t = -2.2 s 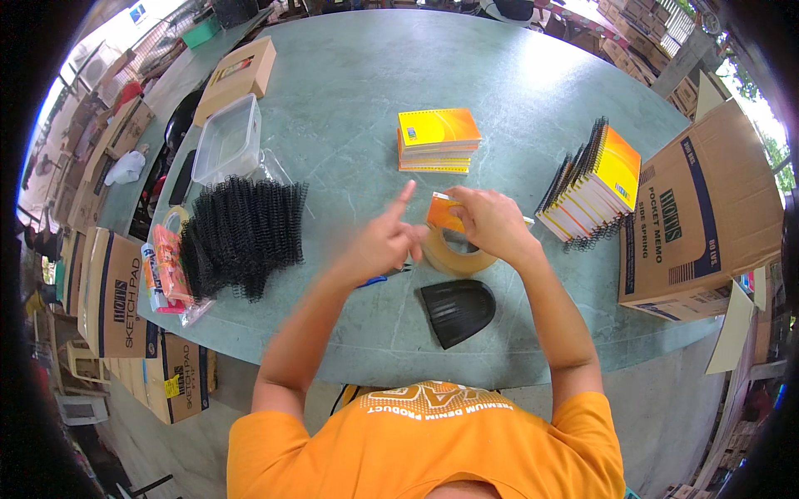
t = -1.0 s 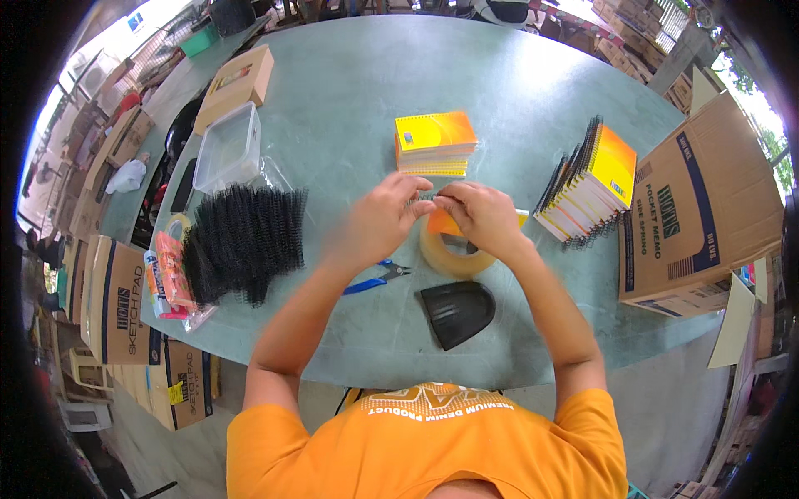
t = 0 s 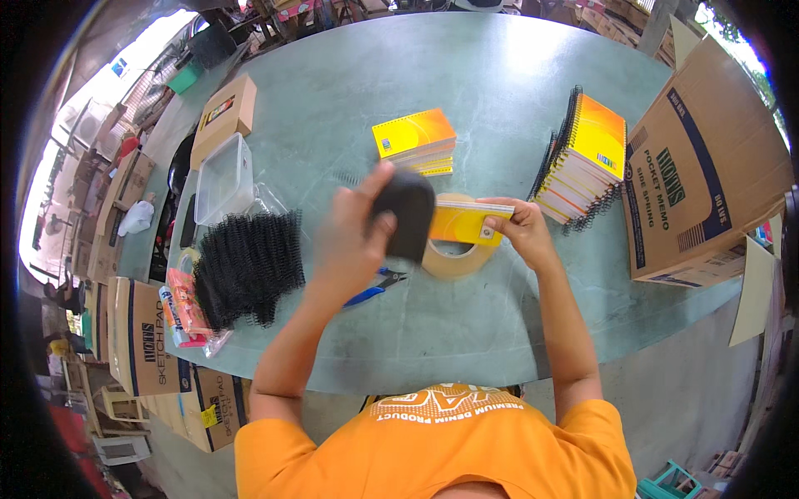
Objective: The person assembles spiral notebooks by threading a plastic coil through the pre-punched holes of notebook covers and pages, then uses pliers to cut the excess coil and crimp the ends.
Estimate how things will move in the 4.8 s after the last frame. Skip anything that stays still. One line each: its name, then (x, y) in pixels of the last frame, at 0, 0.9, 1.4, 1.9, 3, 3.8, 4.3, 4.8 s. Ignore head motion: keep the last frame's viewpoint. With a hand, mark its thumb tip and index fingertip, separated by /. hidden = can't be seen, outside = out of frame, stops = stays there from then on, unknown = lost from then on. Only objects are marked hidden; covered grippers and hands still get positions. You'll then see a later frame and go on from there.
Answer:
yellow-orange pocket notebook: (467, 222) (458, 229) (461, 226) (475, 231) (436, 229) (603, 119) (596, 127) (606, 130)
black rubber pad: (402, 215) (415, 226) (423, 212) (459, 225) (459, 315) stops
black spiral coil: (356, 182) (445, 217) (453, 216) hidden (427, 215) (631, 130) (622, 141) (580, 119)
left hand: (386, 224)/(378, 180) (406, 229)/(407, 195) (406, 215)/(403, 184) (436, 209)/(446, 177) (488, 237)/(496, 223) (599, 138)/(618, 120) (593, 167)/(605, 142) (408, 149)/(401, 131)
right hand: (480, 225)/(476, 207) (472, 234)/(468, 218) (469, 234)/(464, 220) (464, 240)/(456, 225) (471, 238)/(471, 240) (525, 220)/(497, 208) (518, 226)/(490, 217) outside/(622, 453)

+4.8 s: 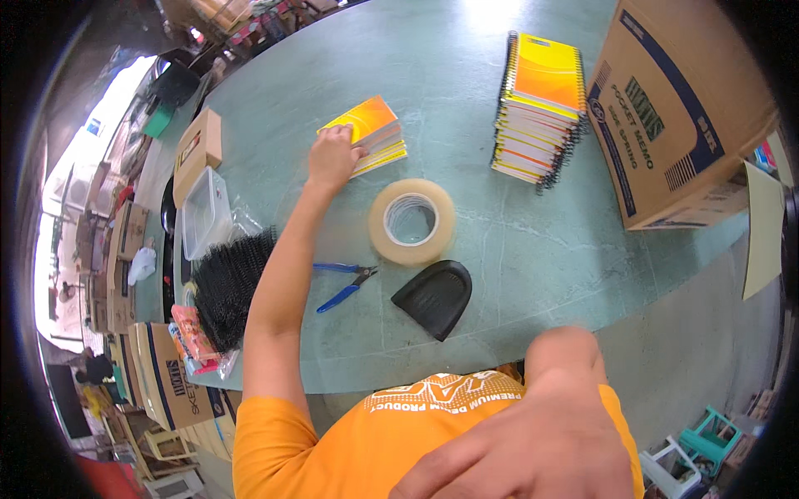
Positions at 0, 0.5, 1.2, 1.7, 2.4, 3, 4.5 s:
yellow-orange pocket notebook: (360, 121) (407, 186) (391, 213) (396, 203) (391, 202) (395, 208) (411, 210)
black rubber pad: (436, 298) (436, 298) (436, 298) (436, 298) (436, 298) (436, 298) (351, 232)
black spiral coil: hidden hidden hidden (306, 227) (346, 219) (351, 211) (322, 191)
small bunch of black spiral coils: hidden hidden (265, 239) (293, 233) (277, 247) stops
left hand: (357, 142)/(348, 127) (392, 206)/(400, 191) (280, 236)/(272, 234) (293, 212)/(286, 211) (352, 212)/(356, 208) (355, 208)/(349, 201) (337, 224)/(329, 188)
right hand: outside/(480, 497) (436, 189)/(450, 150) (396, 206)/(392, 192) (398, 200)/(395, 187) (384, 199)/(383, 191) (383, 207)/(379, 195) (419, 217)/(414, 199)

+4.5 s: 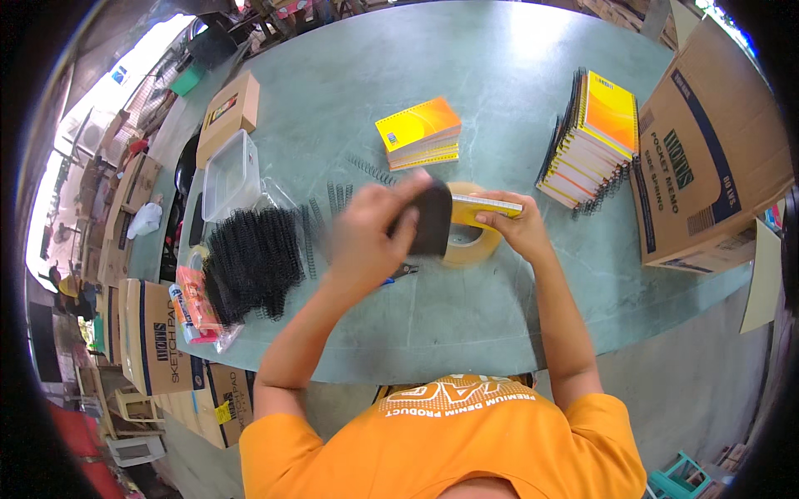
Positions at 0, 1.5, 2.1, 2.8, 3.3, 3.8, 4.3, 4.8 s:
yellow-orange pocket notebook: (474, 210) (463, 221) (464, 222) (466, 218) (468, 217) stops
black rubber pad: (422, 218) (423, 282) (423, 282) (423, 282) (423, 282) (416, 231) (423, 216) (430, 193)
black spiral coil: (380, 173) (425, 211) (419, 213) (415, 215) (419, 216) (446, 203) (453, 205) (465, 205)
left hand: (401, 208)/(405, 170) (398, 215)/(390, 201) (402, 216)/(388, 203) (411, 224)/(404, 201) (413, 214)/(405, 184) (400, 221)/(399, 196) (433, 259)/(442, 241) (421, 196)/(425, 161)

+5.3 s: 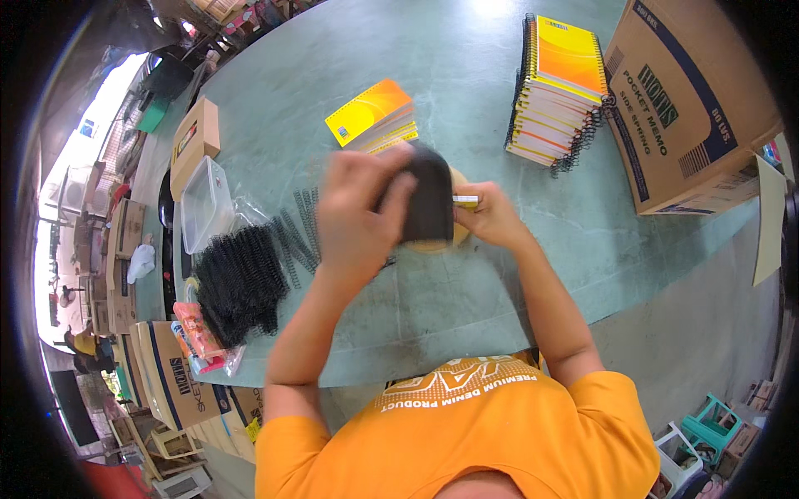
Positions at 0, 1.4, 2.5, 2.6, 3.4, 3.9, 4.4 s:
yellow-orange pocket notebook: (457, 201) (398, 202) (568, 53) stops
yellow-orange pocket notebook: (368, 112) (368, 112) (368, 112) (366, 112) (382, 94) (440, 192) (428, 198)
black rubber pad: (419, 196) (438, 291) stops
black spiral coil: hidden (392, 192) (533, 43) stops
black spiral coil: hidden hidden (261, 256) (261, 256) (261, 256) (261, 256) (293, 215)
left hand: (405, 192)/(405, 159) (461, 201)/(462, 191) (374, 248)/(371, 241) (374, 257)/(370, 250) (398, 203)/(392, 190) (426, 208)/(416, 194) (341, 208)/(328, 196)
right hand: (447, 213)/(430, 194) (454, 204)/(443, 196) (394, 99)/(391, 80) (369, 123)/(360, 107) (397, 112)/(391, 100) (455, 194)/(453, 172) (417, 196)/(409, 188)

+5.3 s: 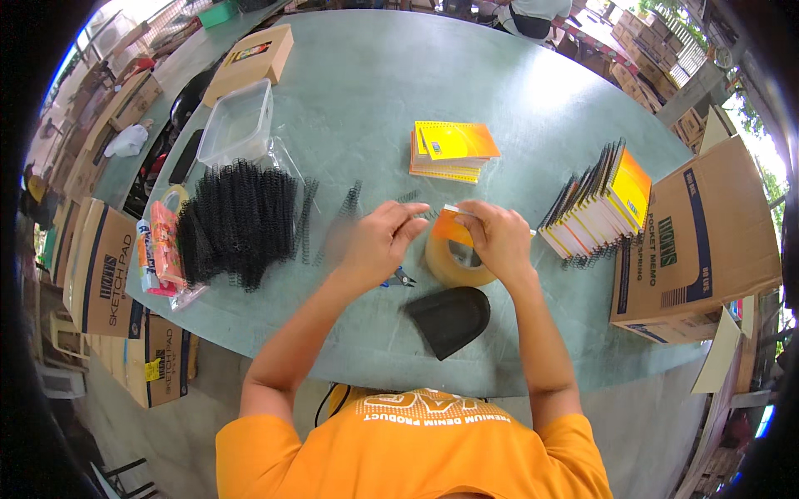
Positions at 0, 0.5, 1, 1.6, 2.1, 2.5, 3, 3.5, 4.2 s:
black rubber pad: (449, 319) (449, 319) (449, 319) (443, 273) (455, 230) (468, 220) (450, 325) (442, 320) (442, 320)
blue-handled cutting pliers: (395, 278) (395, 278) (395, 278) (395, 278) (395, 278) (395, 278) (395, 278) (394, 265) (473, 226)
black spiral coil: (417, 215) (428, 215) (439, 207) (452, 199) (500, 218) (528, 230) (512, 213) (478, 211) (500, 220)
left hand: (417, 224)/(420, 206) (433, 217)/(426, 209) (436, 243)/(432, 220) (413, 243)/(434, 212) (426, 210)/(447, 180) (438, 208)/(453, 174) (440, 310)/(458, 288) (359, 274)/(386, 257) (438, 225)/(460, 209)
right hand: (463, 219)/(462, 214) (463, 223)/(452, 216) (444, 218)/(448, 205) (483, 244)/(482, 227) (480, 248)/(478, 230) (484, 244)/(481, 228) (492, 243)/(494, 223) (475, 227)/(477, 217) (477, 233)/(480, 219)

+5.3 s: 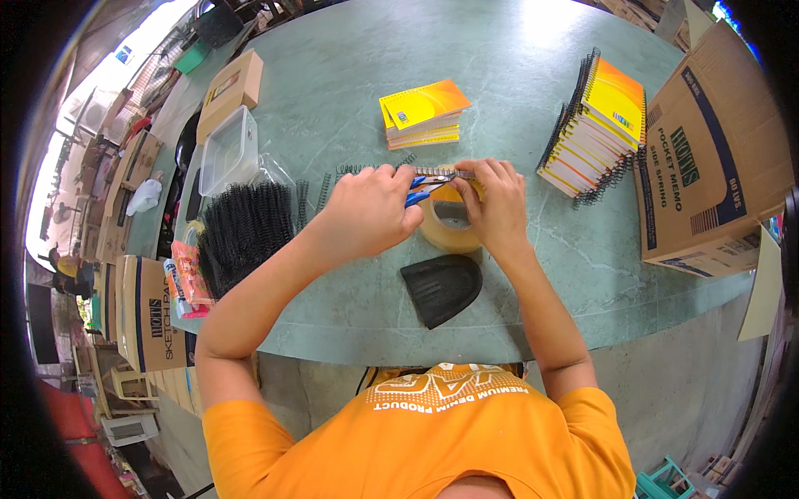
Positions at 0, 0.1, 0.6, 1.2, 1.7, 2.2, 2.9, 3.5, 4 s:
yellow-orange pocket notebook: (457, 185) (456, 185) (453, 184) (453, 185) (460, 186) (475, 195) (451, 192) (459, 193) (465, 190)
black rubber pad: (442, 288) (442, 288) (442, 288) (451, 293) (451, 217) (455, 212) (468, 225) (456, 273) (456, 273)
blue-handled cutting pliers: (422, 188) (424, 192) (423, 195) (382, 238) hidden hidden hidden hidden hidden
black spiral coil: (403, 171) (412, 171) (396, 173) (399, 171) (404, 171) (394, 179) (408, 180) (455, 186) (478, 185)
left hand: (406, 207)/(398, 185) (405, 208)/(397, 186) (396, 215)/(396, 194) (449, 276)/(441, 247) (426, 202)/(433, 161) (436, 197)/(450, 164) (457, 210)/(470, 178) (458, 193)/(452, 176) (486, 199)/(483, 181)
right hand: (456, 184)/(460, 171) (457, 186)/(459, 174) (456, 189)/(455, 179) (473, 192)/(472, 181) (470, 201)/(466, 187) (478, 204)/(471, 188) (475, 209)/(466, 189) (477, 201)/(467, 185) (477, 203)/(478, 194)

